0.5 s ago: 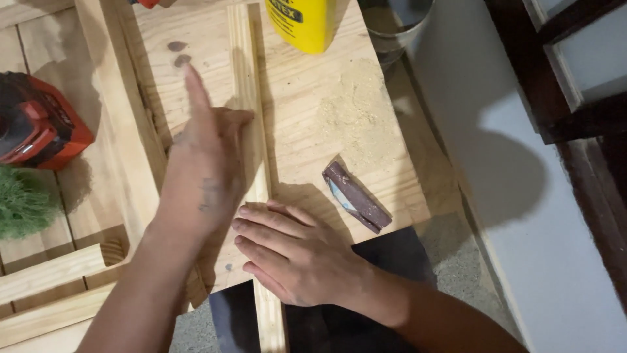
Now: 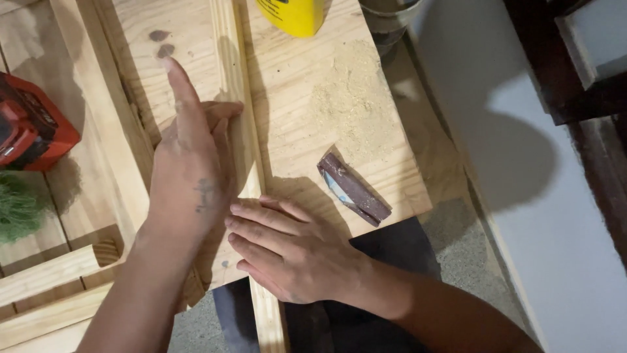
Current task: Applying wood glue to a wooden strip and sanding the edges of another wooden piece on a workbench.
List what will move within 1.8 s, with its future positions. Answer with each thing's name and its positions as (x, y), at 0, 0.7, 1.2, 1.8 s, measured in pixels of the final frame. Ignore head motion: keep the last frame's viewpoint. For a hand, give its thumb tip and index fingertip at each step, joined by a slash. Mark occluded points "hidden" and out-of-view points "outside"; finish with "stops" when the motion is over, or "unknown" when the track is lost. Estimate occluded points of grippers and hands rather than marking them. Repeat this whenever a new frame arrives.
left hand: (232, 119)/(174, 76) (242, 125)/(200, 84) (238, 129)/(195, 86) (239, 132)/(218, 89)

